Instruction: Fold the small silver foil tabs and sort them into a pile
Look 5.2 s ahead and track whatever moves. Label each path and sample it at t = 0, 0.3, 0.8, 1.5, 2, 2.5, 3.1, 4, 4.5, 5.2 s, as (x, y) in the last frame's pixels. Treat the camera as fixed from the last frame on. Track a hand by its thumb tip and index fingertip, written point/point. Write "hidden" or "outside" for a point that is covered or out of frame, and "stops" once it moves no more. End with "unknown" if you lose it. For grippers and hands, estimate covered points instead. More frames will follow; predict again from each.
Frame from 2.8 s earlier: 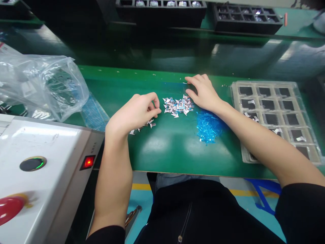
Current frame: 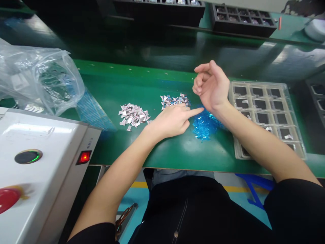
clear film strip with blue tabs: hidden hidden (182, 84) (182, 84) (180, 83) (170, 80) stops
small silver foil tab: hidden hidden (180, 97) (180, 98) (179, 99) (180, 99) (174, 93) (181, 99) (182, 100) (181, 101)
left hand: (185, 118)/(202, 109) (184, 110)/(193, 100) (180, 99)/(178, 100) (179, 101)/(178, 101) (179, 101)/(179, 102) (180, 101)/(179, 102) (179, 96)/(171, 95) (184, 103)/(178, 96) (185, 106)/(181, 99) (182, 108)/(181, 99)
right hand: (220, 46)/(197, 72) (203, 65)/(203, 71) (205, 92)/(201, 87) (203, 92)/(200, 88) (203, 85)/(200, 86) (202, 80)/(202, 82) (189, 87)/(192, 86) (181, 95)/(187, 92) (181, 98)/(186, 94) (178, 103)/(182, 100)

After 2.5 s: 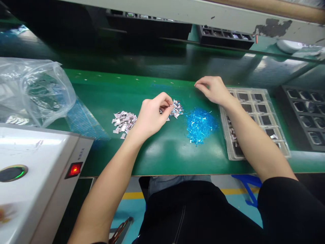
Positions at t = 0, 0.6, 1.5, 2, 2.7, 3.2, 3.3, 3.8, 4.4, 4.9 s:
small silver foil tab: (173, 105) (167, 100) (174, 105) stops
left hand: (173, 107)/(172, 108) (172, 103)/(165, 102) (177, 109)/(171, 102) (178, 112)/(174, 105) (175, 114)/(174, 105) (177, 113)/(173, 104) stops
right hand: (193, 87)/(193, 89) (180, 94)/(183, 93) (173, 101)/(179, 98) (174, 105)/(179, 101) (171, 110)/(175, 106) (172, 108)/(172, 105) (172, 107)/(172, 104) (171, 103)/(175, 103) (173, 106)/(176, 101) (169, 109)/(175, 104)

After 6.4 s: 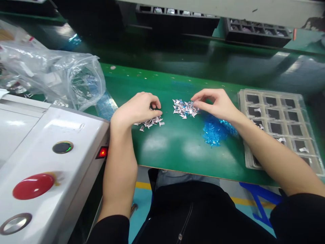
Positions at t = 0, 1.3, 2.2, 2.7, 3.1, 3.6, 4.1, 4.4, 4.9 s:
small silver foil tab: hidden (173, 96) (186, 100) (187, 101) hidden hidden hidden hidden hidden
left hand: (160, 113)/(158, 112) (174, 100)/(171, 100) (186, 102)/(182, 102) (187, 105)/(183, 104) (173, 103)/(172, 101) (152, 110)/(153, 111) (149, 110)/(153, 114) (154, 105)/(155, 106) (150, 105)/(156, 106)
right hand: (192, 104)/(191, 102) (192, 86)/(194, 86) (187, 99)/(188, 98) (187, 101)/(186, 96) (186, 103)/(188, 100) (188, 97)/(190, 101) (198, 89)/(193, 86) (191, 87)/(191, 87) (194, 85)/(195, 87)

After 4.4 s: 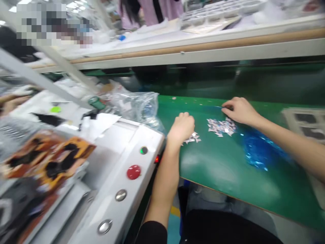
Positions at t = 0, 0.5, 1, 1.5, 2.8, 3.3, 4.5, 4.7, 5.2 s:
left hand: (190, 124)/(190, 126) (187, 124)/(191, 125) (187, 123)/(191, 123) (184, 124)/(189, 125) (234, 128)/(220, 124) (234, 130)/(221, 125) (187, 125)/(188, 125) (192, 122)/(194, 120) (201, 120)/(205, 119)

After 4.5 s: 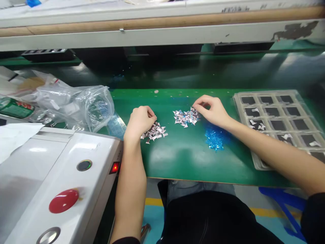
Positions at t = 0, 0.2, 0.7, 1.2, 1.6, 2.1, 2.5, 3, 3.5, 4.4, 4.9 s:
left hand: (154, 119)/(154, 119) (158, 115)/(160, 113) (168, 112)/(170, 111) (173, 112)/(174, 116) (177, 115)/(177, 117) (186, 118)/(183, 119) stops
right hand: (194, 106)/(193, 109) (193, 100)/(189, 98) (188, 98)/(186, 97) (190, 98)/(188, 99) (190, 98)/(190, 98) (185, 113)/(186, 113) (186, 112)/(187, 113) (187, 113)/(186, 113) (188, 116)/(184, 112) (188, 110)/(187, 114) (194, 105)/(192, 96)

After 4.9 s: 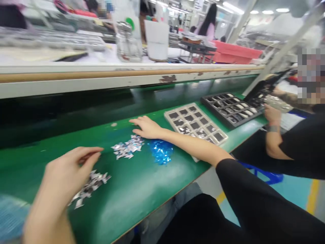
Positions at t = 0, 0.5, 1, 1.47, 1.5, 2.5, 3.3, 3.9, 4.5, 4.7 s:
right hand: (133, 129)/(128, 122) (125, 127)/(122, 127) (124, 125)/(123, 127) (116, 140)/(117, 142) (116, 141)/(117, 143) (122, 145)/(114, 147) (126, 127)/(125, 129) (121, 127)/(121, 128) (119, 131)/(120, 133) (118, 138)/(119, 140)

